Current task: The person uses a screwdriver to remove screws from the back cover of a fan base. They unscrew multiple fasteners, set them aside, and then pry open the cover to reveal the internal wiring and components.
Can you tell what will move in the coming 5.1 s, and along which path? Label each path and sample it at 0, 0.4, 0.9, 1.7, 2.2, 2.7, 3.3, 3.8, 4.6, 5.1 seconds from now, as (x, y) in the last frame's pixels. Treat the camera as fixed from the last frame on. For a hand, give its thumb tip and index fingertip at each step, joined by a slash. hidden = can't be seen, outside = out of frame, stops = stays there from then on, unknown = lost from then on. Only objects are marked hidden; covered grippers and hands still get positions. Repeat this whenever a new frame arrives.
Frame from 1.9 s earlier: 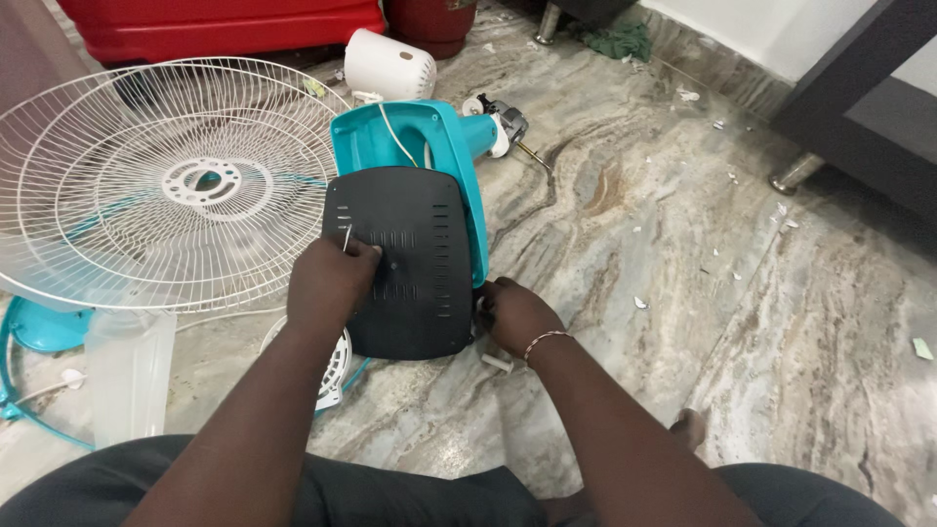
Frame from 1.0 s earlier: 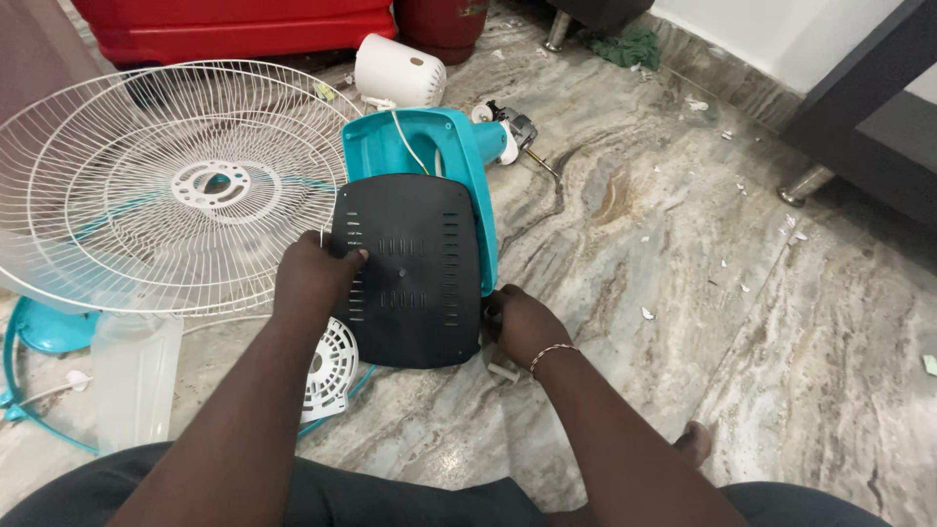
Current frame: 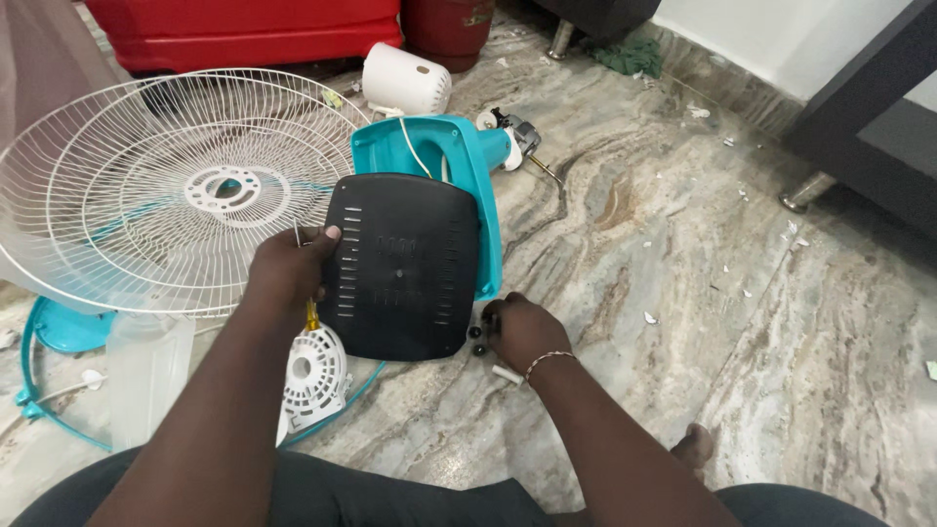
black vented base cover: (400, 268) (382, 248) (255, 207) (234, 225) stops
teal fan base with wiring: (433, 161) (433, 161) (426, 210) (425, 203) (439, 215) (467, 155) (476, 81) (436, 97) (402, 118) (425, 88)
yellow-handled screwdriver: (310, 307) (283, 295) (232, 301) (353, 312) (418, 306) (437, 263) (411, 178) (438, 119) (410, 84) (416, 97)
left hand: (337, 230)/(336, 249) (311, 218)/(316, 229) (171, 232)/(193, 236) (352, 257)/(357, 258) (409, 252)/(422, 249) (412, 207)/(436, 203) (349, 124)/(412, 135) (411, 159)/(429, 154) (441, 189)/(438, 173) (434, 180)/(417, 142)
right hand: (493, 330)/(489, 315) (485, 325)/(484, 304) (487, 299)/(492, 282) (493, 259)/(493, 254) (519, 247)/(528, 235) (514, 225)/(557, 182) (441, 212)/(440, 184) (459, 154)/(467, 137) (384, 79)/(416, 76) (388, 90)/(422, 66)

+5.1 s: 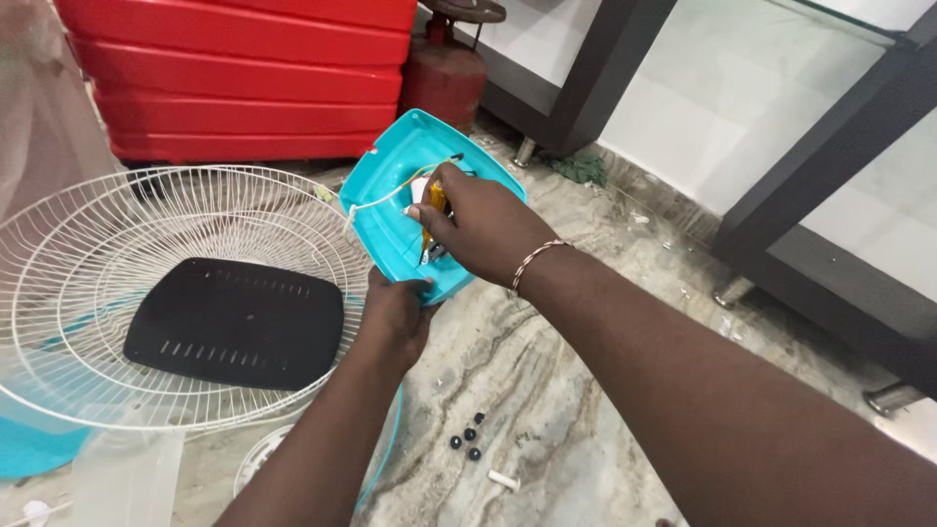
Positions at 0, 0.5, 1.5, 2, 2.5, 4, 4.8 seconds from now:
teal fan base with wiring: (425, 205) (441, 198) (448, 198) (454, 199) stops
yellow-handled screwdriver: (432, 218) (441, 187) (451, 192) (438, 195) (418, 192) hidden hidden
left hand: (430, 282)/(413, 248) (439, 250)/(428, 231) (446, 256)/(419, 246) (449, 259)/(422, 248) (452, 261)/(421, 252) (451, 265)/(420, 252) (444, 259)/(420, 251)
right hand: (412, 213)/(437, 194) (421, 187)/(454, 176) (433, 190)/(463, 175) (422, 209)/(439, 179) (440, 231)/(419, 196) (443, 207)/(429, 175) (406, 194)/(430, 178)

